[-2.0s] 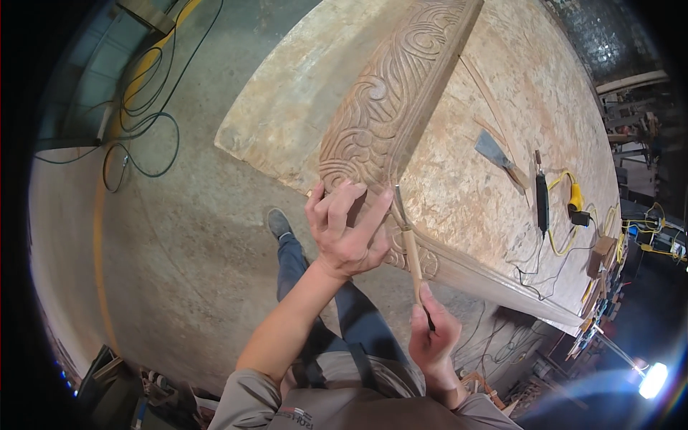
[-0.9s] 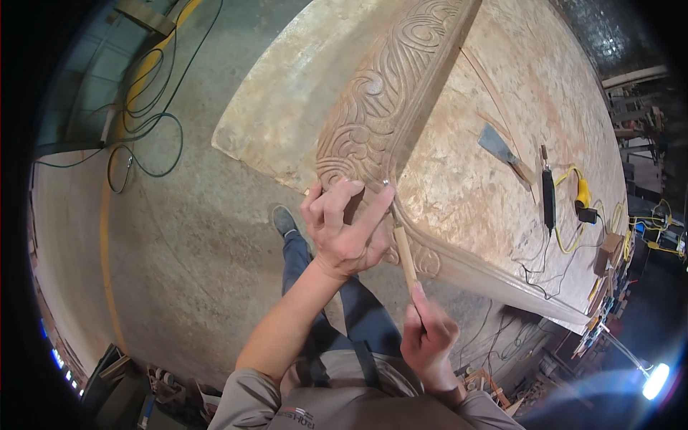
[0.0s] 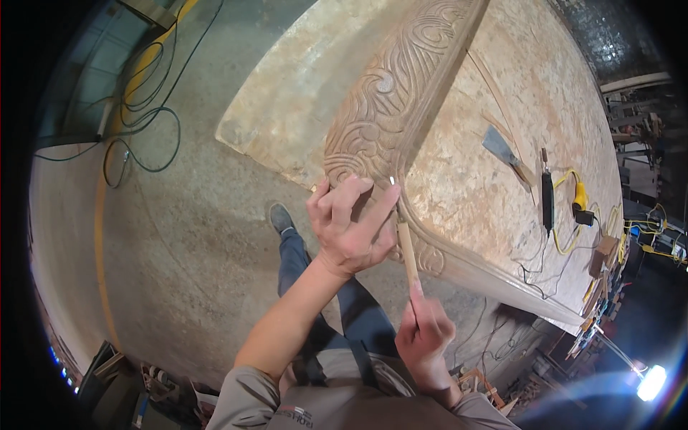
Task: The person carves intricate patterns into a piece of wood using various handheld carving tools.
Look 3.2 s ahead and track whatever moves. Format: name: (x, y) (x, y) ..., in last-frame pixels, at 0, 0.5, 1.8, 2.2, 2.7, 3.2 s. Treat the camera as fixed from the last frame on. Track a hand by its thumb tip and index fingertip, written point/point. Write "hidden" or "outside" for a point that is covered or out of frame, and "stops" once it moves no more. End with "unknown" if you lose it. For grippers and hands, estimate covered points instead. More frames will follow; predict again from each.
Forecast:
wooden-handled carving chisel: (406, 246) (408, 249) (406, 249) (403, 246) (462, 220) (468, 185)
left hand: (387, 221)/(396, 191) (391, 223)/(396, 194) (378, 218)/(392, 193) (377, 218)/(390, 193) (381, 216)/(389, 184) (374, 190)/(378, 151)
right hand: (413, 306)/(416, 278) (408, 312)/(414, 281) (415, 305)/(416, 281) (410, 302)/(411, 277) (455, 271)/(465, 253) (467, 213)/(475, 199)

